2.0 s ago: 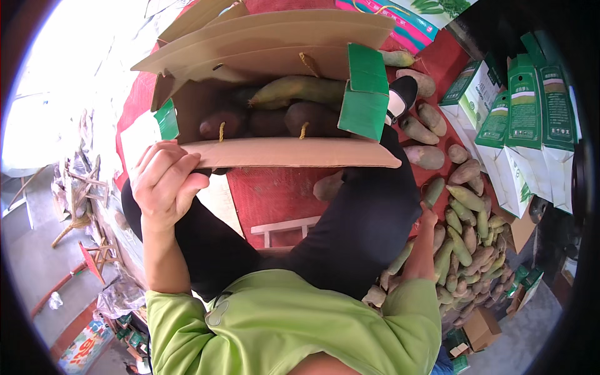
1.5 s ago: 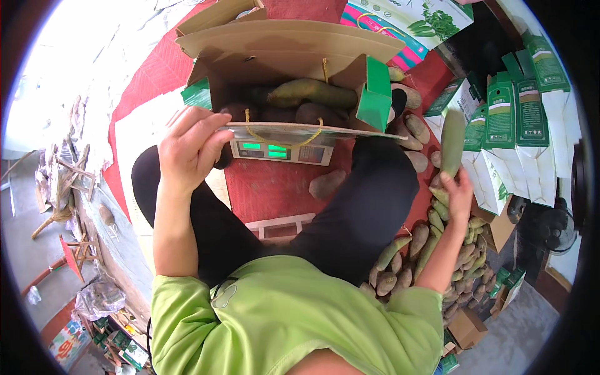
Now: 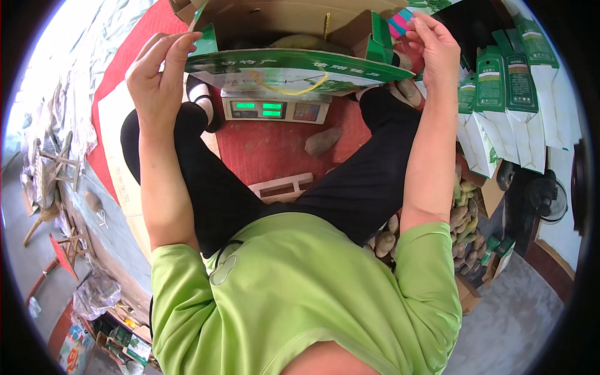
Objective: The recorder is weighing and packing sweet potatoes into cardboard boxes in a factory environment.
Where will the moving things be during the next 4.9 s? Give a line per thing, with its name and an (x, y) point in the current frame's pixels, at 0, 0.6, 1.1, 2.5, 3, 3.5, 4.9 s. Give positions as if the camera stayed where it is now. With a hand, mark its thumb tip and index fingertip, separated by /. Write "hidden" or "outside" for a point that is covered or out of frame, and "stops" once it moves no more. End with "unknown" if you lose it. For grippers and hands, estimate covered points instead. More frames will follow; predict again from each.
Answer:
green and white cardboard gift box: (295, 52) (308, 39) (296, 37) (266, 21) (122, 60) (97, 228) hidden
left hand: (186, 37)/(192, 34) (183, 46)/(189, 44) (206, 43)/(208, 32) (206, 52)/(198, 51) (65, 143)/(64, 142) (89, 270)/(88, 270) (206, 128)/(206, 122)
right hand: (416, 19)/(414, 14) (410, 16)/(405, 12) (407, 7)/(409, 3) outside outside (85, 192)/(85, 184) (474, 42)/(486, 38)

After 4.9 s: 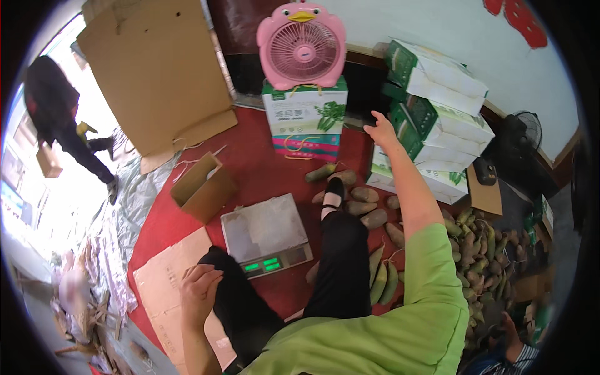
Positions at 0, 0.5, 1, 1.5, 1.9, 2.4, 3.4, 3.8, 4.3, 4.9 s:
green and white cardboard gift box: (436, 77) (436, 77) (438, 80) (441, 87) (445, 89) (453, 64) (241, 197) (248, 211) (257, 214) (271, 203)
left hand: (219, 279)/(218, 276) (247, 254)/(246, 252) (246, 249)/(245, 248) (244, 242)/(246, 242) (245, 245)/(247, 244) (241, 255)/(241, 253) (204, 240)/(207, 231) (214, 240)/(218, 234) (215, 246)/(225, 237) (212, 248)/(223, 236)
right hand: (362, 126)/(369, 112) (391, 97)/(407, 89) (387, 92)/(400, 83) (381, 61)/(393, 64) (399, 64)/(411, 66) (481, 50)/(478, 50) (304, 154)/(301, 161) (311, 184)/(307, 182) (343, 205)/(340, 202) (331, 267)/(335, 267)

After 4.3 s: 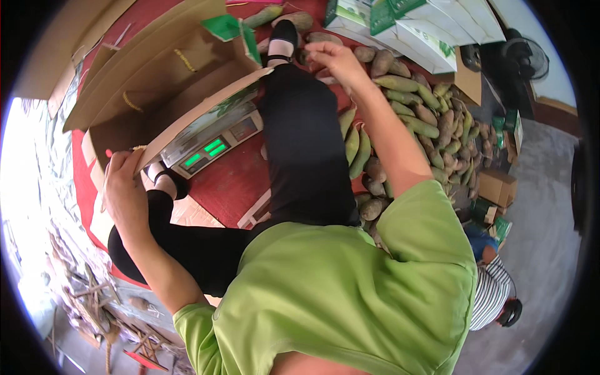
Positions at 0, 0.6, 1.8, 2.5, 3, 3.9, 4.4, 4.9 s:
green and white cardboard gift box: (169, 98) (186, 73) (132, 107) (123, 114) (154, 110) (184, 74) (174, 76) (154, 82)
brown sweet potato: hidden hidden (342, 42) (191, 98) (219, 102) stops
long green radish: (352, 145) (352, 145) (352, 145) (352, 145) (352, 145) (352, 149) (342, 157) (352, 137)
left hand: (131, 172)/(140, 148) (129, 175)/(136, 150) (147, 175)/(148, 154) (144, 174)/(147, 158) (136, 181)/(143, 156) (131, 182)/(137, 156) (137, 180)/(140, 157) (140, 184)/(142, 161)
right hand: (312, 54)/(307, 49) (293, 132)/(298, 131) (341, 41)/(353, 24) (206, 102)/(184, 99) (164, 55)/(154, 43) (331, 140)/(341, 139) (333, 130)/(350, 129) (333, 113)/(338, 109)

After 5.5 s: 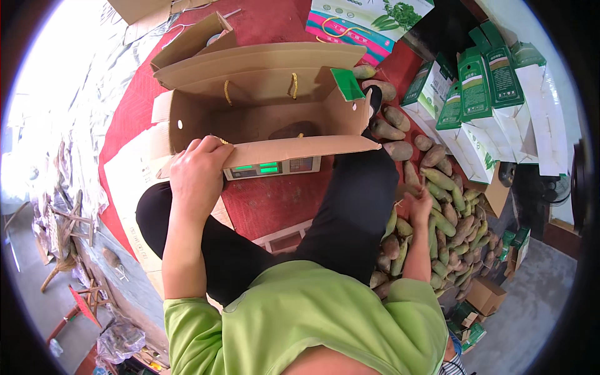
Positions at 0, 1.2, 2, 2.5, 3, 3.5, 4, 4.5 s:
green and white cardboard gift box: (267, 108) (262, 108) (274, 103) (271, 110) (269, 105) (259, 112) (259, 107) (279, 104)
long green radish: (405, 192) (283, 112) stops
long green radish: (382, 194) (382, 194) (382, 194) (369, 214) (407, 161) (321, 69) (232, 116) hidden
right hand: (407, 194)/(414, 186) (268, 91)/(275, 81) (382, 194)/(386, 194) (363, 211)/(380, 210) (397, 170)/(413, 158) (325, 105)/(330, 49) (247, 129)/(236, 100) (393, 123)/(391, 98)

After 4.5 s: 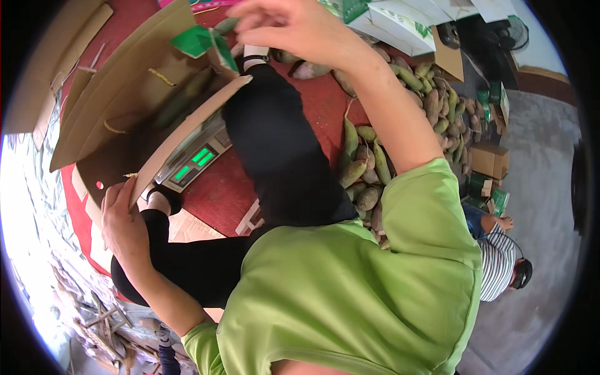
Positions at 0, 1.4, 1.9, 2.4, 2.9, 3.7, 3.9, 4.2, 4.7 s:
green and white cardboard gift box: (150, 108) (135, 121) (137, 124) (128, 137) (146, 118) (145, 104) (147, 100) (148, 100) (144, 108)
green radish with thin root: (352, 172) (351, 132) outside (131, 137) (158, 127) stops
left hand: (127, 207)/(130, 179) (138, 204)/(136, 181) (139, 203)/(138, 181) (140, 200)/(139, 181) (130, 209)/(133, 179) (121, 206)/(123, 180) (122, 206)/(124, 181) (123, 206)/(124, 181) (123, 217)/(124, 185)
right hand: (245, 44)/(234, 22) (370, 124)/(365, 135) outside (116, 125)/(124, 123) (270, 16)/(261, 12) (303, 163)/(308, 155) (306, 173)/(311, 158) (319, 160)/(323, 151) (349, 146)/(358, 139)

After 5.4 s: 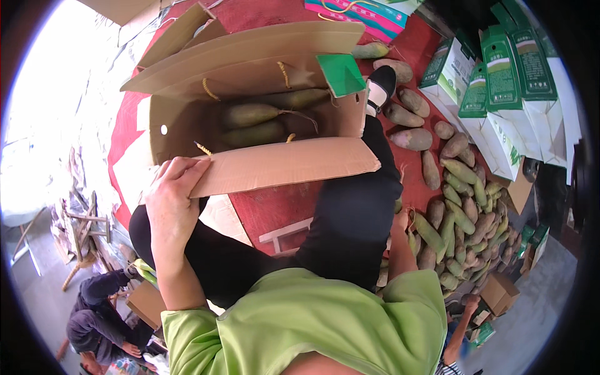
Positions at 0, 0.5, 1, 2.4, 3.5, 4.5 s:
green and white cardboard gift box: (253, 112) (243, 116) (229, 121) (262, 92) (247, 117) (244, 134)
curved green radish with long root: (398, 204) (446, 134) (225, 96) hidden (289, 119) hidden
tapered yellow-green radish: hidden hidden hidden (409, 245) (425, 230) (278, 129)
left hand: (192, 188)/(205, 161) (196, 184)/(207, 161) (195, 184)/(208, 159) (179, 158)/(183, 142) (210, 184)/(206, 164) (211, 182)/(209, 161)
right hand: (386, 212)/(403, 206) (435, 146)/(458, 123) (281, 121)/(253, 48) (413, 259)/(419, 255) (433, 244)/(439, 245) (431, 112)/(421, 98)

